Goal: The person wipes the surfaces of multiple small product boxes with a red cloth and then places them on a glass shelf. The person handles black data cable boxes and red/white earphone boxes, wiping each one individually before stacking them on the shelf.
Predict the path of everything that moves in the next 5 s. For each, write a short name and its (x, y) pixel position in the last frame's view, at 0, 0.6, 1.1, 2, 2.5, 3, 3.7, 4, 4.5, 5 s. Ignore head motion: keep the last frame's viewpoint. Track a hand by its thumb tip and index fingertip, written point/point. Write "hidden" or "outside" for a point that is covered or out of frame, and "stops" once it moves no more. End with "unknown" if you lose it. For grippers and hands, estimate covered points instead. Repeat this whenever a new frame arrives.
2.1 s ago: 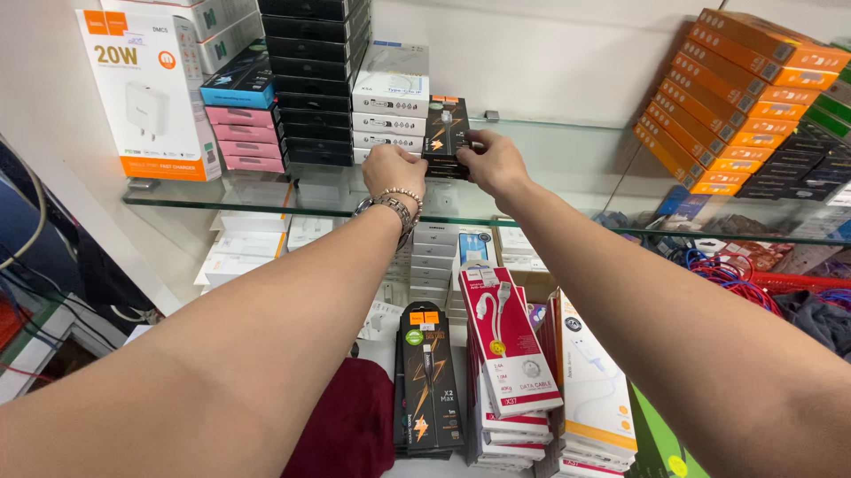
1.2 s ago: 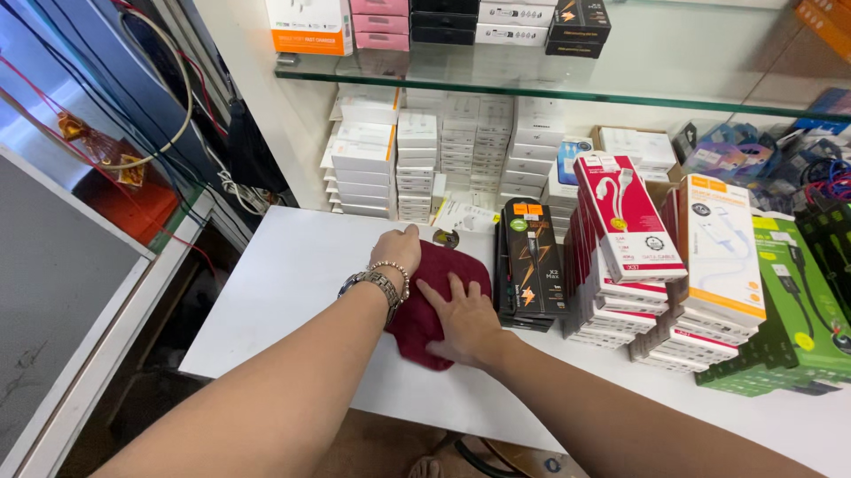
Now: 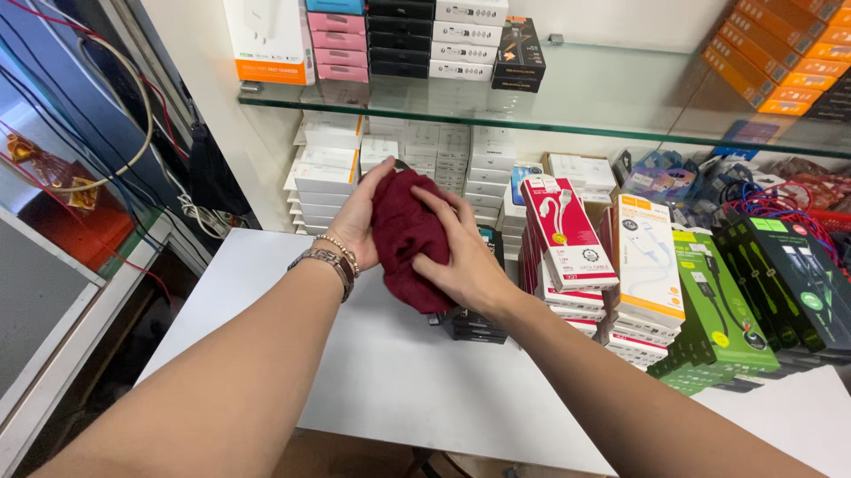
dark red cloth: (410, 239) (394, 250) (455, 226) (458, 242) (454, 237) (475, 218) (405, 222) (396, 299) (411, 334) (411, 334)
black and orange cable box: (400, 167) (375, 174) (364, 218) (374, 182) (344, 241) (400, 211) (394, 262) (342, 242) (343, 259) (501, 138)
left hand: (389, 156)/(420, 173) (380, 173)/(385, 176) (342, 159)/(346, 159) (415, 189)/(352, 156) (424, 240)/(403, 179) (434, 243)/(395, 189) (355, 159)/(389, 182) (252, 174)/(299, 196) (311, 181)/(274, 213) (476, 189)/(468, 179)
right hand: (418, 263)/(417, 189) (407, 307)/(397, 232) (461, 218)/(451, 204) (490, 203)/(458, 204) (440, 208)/(431, 200) (469, 165)/(456, 179) (379, 191)/(368, 214) (370, 288)/(384, 268) (402, 238)/(398, 257) (509, 204)/(507, 189)

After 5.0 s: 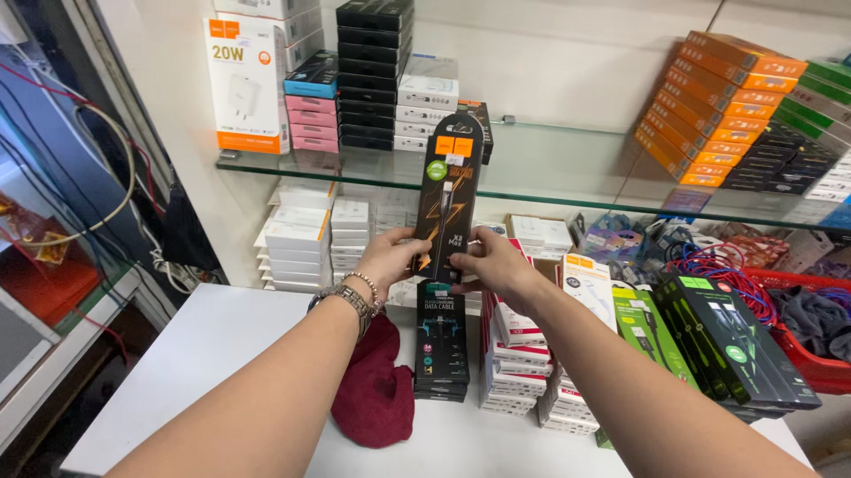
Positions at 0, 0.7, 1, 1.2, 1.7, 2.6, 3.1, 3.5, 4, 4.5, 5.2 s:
dark red cloth: (372, 388) (372, 388) (372, 388) (372, 388) (372, 388) (432, 366) (416, 349) (433, 301) (373, 264) (369, 320) (365, 284)
black and orange cable box: (447, 199) (471, 126) (469, 123) stops
black and teal data cable box: (440, 332) (440, 332) (440, 332) (440, 332) (440, 332) (439, 311) (397, 281) (342, 300) (293, 357) (261, 316) (308, 318)
left hand: (427, 244)/(423, 234) (457, 157)/(448, 145) (452, 150)/(445, 151) (450, 146)/(444, 156) (365, 245)/(373, 267) (421, 288)/(419, 313) (405, 281)/(422, 293) (358, 278)/(362, 272) (344, 302)/(350, 281) (228, 272)/(256, 265) (283, 325)/(300, 315)
right hand: (454, 258)/(455, 244) (485, 149)/(490, 139) (481, 144)/(487, 135) (484, 143)/(507, 121) (377, 288)/(392, 270) (398, 384)/(432, 314) (394, 339)/(422, 285) (419, 266)/(439, 252) (357, 250)/(364, 240) (354, 322)/(364, 277) (348, 269)/(355, 254)

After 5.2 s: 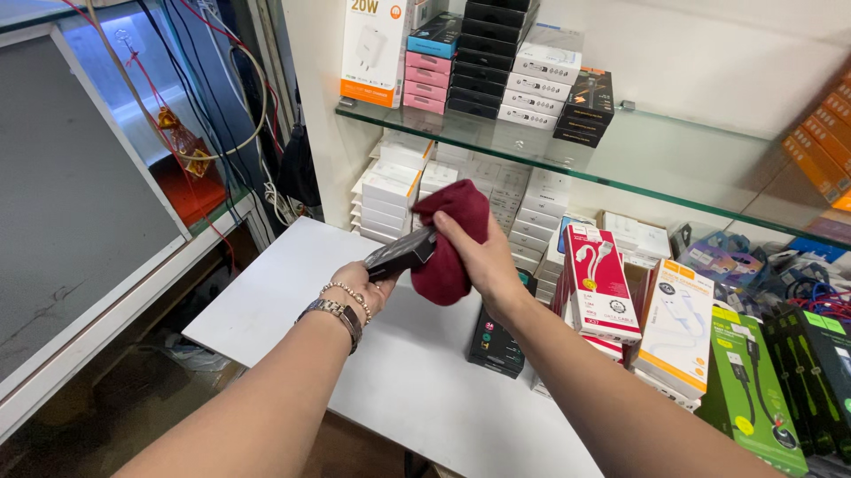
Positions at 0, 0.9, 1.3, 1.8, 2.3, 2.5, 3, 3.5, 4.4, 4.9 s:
dark red cloth: (448, 242) (449, 341) stops
black and orange cable box: (590, 92) (590, 92) (590, 92) (592, 101) (616, 84) (654, 88) (668, 125) (729, 128) (753, 149) (674, 122)
stack of black and orange cable boxes: (582, 125) (582, 125) (582, 125) (581, 137) (603, 123) (642, 129) (647, 168) (718, 164) (737, 182) (656, 165)
black and teal data cable box: (399, 255) (523, 190) (676, 144) (679, 133) stops
left hand: (368, 263)/(384, 258) (486, 154)/(472, 176) (564, 117)/(551, 140) (566, 114)/(554, 137) (591, 107)/(575, 128) (629, 112)/(606, 136) (634, 143)/(609, 167) (708, 164)/(675, 160) (730, 182)/(699, 192) (648, 151)/(626, 163)
right hand: (445, 216)/(451, 207) (540, 215)/(528, 201) (664, 170)/(660, 174) (617, 101)/(606, 125) (621, 110)/(619, 123) (661, 116)/(658, 131) (682, 143)/(676, 170) (742, 167)/(719, 176) (757, 193)/(733, 200) (671, 156)/(655, 166)

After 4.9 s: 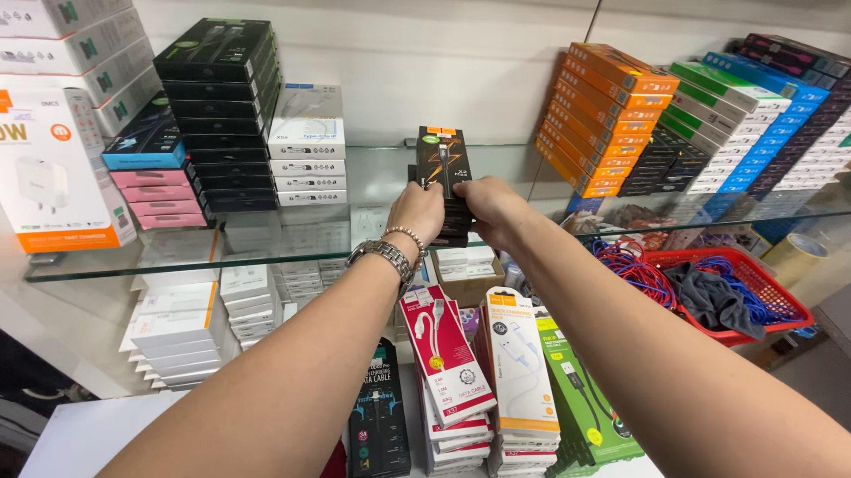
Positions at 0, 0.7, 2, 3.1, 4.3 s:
dark red cloth: (336, 462) (336, 462) (336, 462) (336, 462) (233, 446)
black and orange cable box: (443, 159) (434, 164) (365, 138) hidden (359, 148)
stack of black and orange cable boxes: (445, 199) (438, 201) (377, 173) (363, 186) (363, 186)
black and teal data cable box: (378, 409) (378, 409) (378, 409) (356, 424) (161, 426)
left hand: (434, 186)/(422, 197) (424, 191)/(420, 211) (360, 158)/(369, 158) (333, 370)/(336, 383) (187, 353)/(250, 355)
right hand: (456, 184)/(447, 195) (450, 191)/(445, 206) (388, 151)/(380, 170) (346, 448)/(382, 369) (223, 475)/(229, 424)

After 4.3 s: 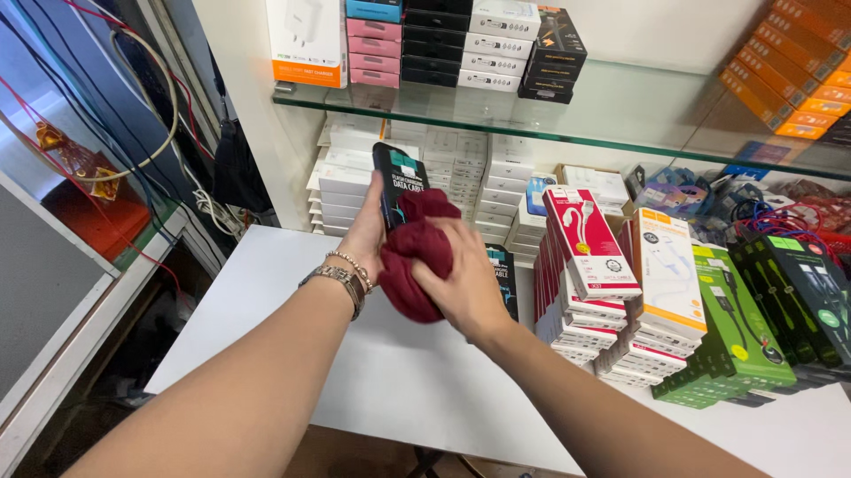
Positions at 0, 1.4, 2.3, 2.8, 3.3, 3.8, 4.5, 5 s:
dark red cloth: (419, 255) (458, 221) (438, 223) (455, 239) (433, 331) stops
black and orange cable box: (558, 32) (558, 32) (558, 32) (558, 32) (558, 32) (560, 32) (562, 33) (600, 37)
stack of black and orange cable boxes: (552, 66) (552, 66) (552, 66) (552, 66) (552, 66) (554, 69) (557, 72) (591, 77)
black and teal data cable box: (404, 199) (452, 248) (412, 189) (394, 241) (424, 229) (557, 106) (637, 71) (668, 78)
left hand: (390, 181)/(429, 199) (451, 175)/(436, 167) (398, 145)/(435, 157) (323, 243)/(351, 235) (387, 179)/(396, 185) (518, 170)/(508, 159) (538, 51)/(532, 75) (572, 65)/(553, 93)
right hand: (419, 265)/(425, 232) (471, 186)/(449, 197) (444, 208)/(442, 193) (474, 200)/(467, 191) (480, 222)/(458, 250) (562, 185)/(552, 165) (637, 102)/(628, 111) (671, 104)/(659, 108)

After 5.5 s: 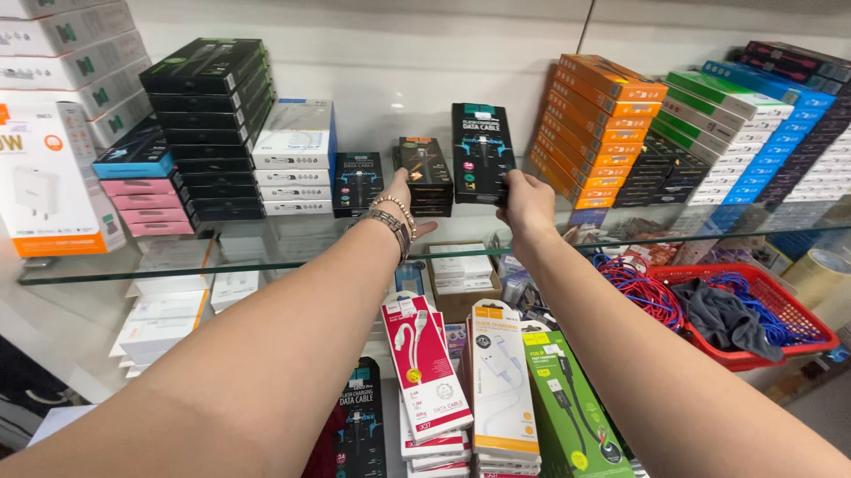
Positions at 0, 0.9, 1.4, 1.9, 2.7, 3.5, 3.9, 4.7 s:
dark red cloth: (323, 449) (323, 449) (323, 449) outside (319, 408) (251, 332) (288, 384) outside
black and orange cable box: (424, 162) (406, 182) stops
black and teal data cable box: (483, 154) (353, 171) (322, 202) stops
black and teal data cable box: (359, 420) (359, 420) (359, 420) (359, 420) (298, 344) (213, 436) (136, 384) (191, 383)
left hand: (402, 170)/(403, 192) (350, 194)/(348, 188) (279, 258)/(305, 274) (262, 392)/(263, 404) (272, 369)/(323, 372) (230, 384)/(229, 368) (107, 346)/(130, 328) (130, 351)/(159, 337)
right hand: (510, 177)/(499, 177) (380, 199)/(388, 198) (341, 276)/(351, 258) outside/(279, 463) (273, 412)/(320, 382) (220, 332)/(251, 296) (267, 361)/(278, 341) (309, 413)/(322, 421)

